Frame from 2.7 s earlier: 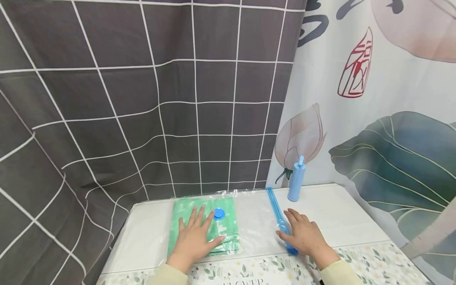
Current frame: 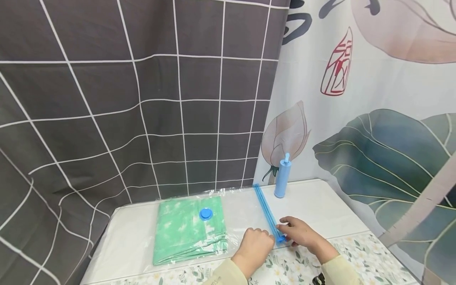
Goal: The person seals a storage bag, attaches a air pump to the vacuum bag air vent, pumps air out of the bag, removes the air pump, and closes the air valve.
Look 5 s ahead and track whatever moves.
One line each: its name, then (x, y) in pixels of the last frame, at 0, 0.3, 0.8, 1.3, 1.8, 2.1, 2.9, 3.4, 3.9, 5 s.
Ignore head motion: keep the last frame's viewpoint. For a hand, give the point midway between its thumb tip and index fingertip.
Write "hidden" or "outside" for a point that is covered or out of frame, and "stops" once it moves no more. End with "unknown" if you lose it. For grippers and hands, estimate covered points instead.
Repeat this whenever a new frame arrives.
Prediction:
small blue zipper slider clip: (281, 239) (279, 237) (280, 235) hidden hidden hidden hidden (276, 224) (274, 220) (269, 212)
left hand: (271, 246) (272, 243) (276, 239) (276, 236) (277, 235) (276, 236) (279, 235) (276, 236) (275, 236) (278, 238)
right hand: (282, 226) (283, 231) (283, 228) (282, 226) (281, 225) (281, 227) (280, 223) (278, 218) (277, 216) (273, 210)

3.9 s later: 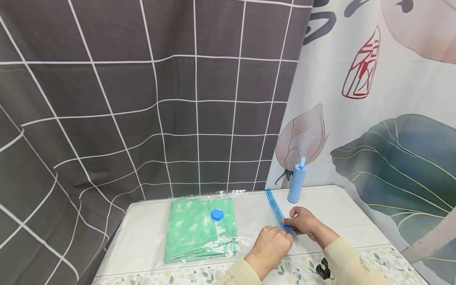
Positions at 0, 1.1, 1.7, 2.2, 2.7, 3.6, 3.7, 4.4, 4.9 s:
small blue zipper slider clip: (286, 226) (282, 217) (277, 210) (274, 202) (272, 195) (268, 186) (266, 186) (268, 187) (269, 190)
left hand: (288, 243) (291, 246) (292, 248) (294, 250) (294, 251) (296, 260) (296, 258) (287, 247) (218, 224)
right hand: (290, 221) (286, 215) (282, 209) (278, 202) (276, 197) (272, 187) (271, 187) (273, 191) (256, 202)

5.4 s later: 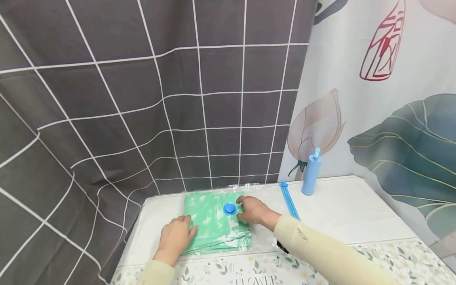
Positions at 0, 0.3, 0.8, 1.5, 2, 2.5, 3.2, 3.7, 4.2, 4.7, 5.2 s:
left hand: (195, 223) (195, 227) (196, 233) (195, 237) (196, 242) stops
right hand: (241, 210) (235, 213) (231, 212) (231, 208) (233, 211) (232, 211) (231, 212) (228, 210) (232, 210) (230, 214) (230, 209)

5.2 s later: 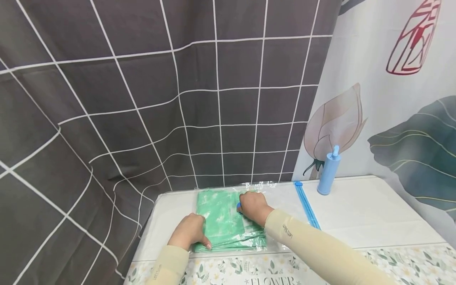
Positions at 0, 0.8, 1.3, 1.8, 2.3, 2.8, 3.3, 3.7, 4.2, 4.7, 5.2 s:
round blue valve cap: (240, 207) (240, 207) (240, 208) (240, 207) (242, 210) (242, 208) (253, 205) (297, 200) (335, 205) (343, 210) (342, 211)
right hand: (243, 207) (242, 206) (245, 209) (241, 210) (244, 212) (244, 208) (256, 207) (299, 204) (339, 208) (348, 213) (346, 214)

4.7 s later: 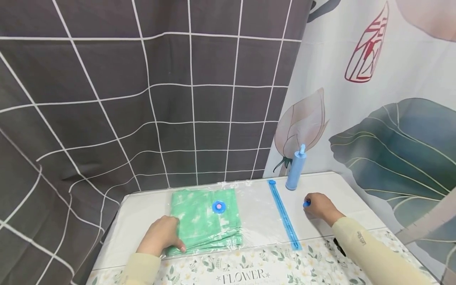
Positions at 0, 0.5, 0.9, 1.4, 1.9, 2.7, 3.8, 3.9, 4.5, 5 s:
light blue hand air pump: (296, 169) (296, 169) (296, 169) (296, 169) (296, 170) (265, 164) (222, 184) stops
right hand: (311, 206) (310, 207) (308, 197) (301, 174) (301, 174) (267, 170) (223, 187) (223, 187) (219, 193) (222, 187)

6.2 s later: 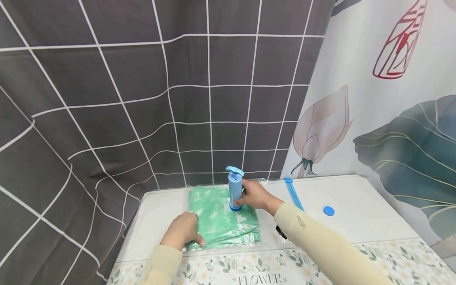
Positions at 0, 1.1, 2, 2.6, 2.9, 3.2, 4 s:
left hand: (202, 238) (242, 183) (242, 181) stops

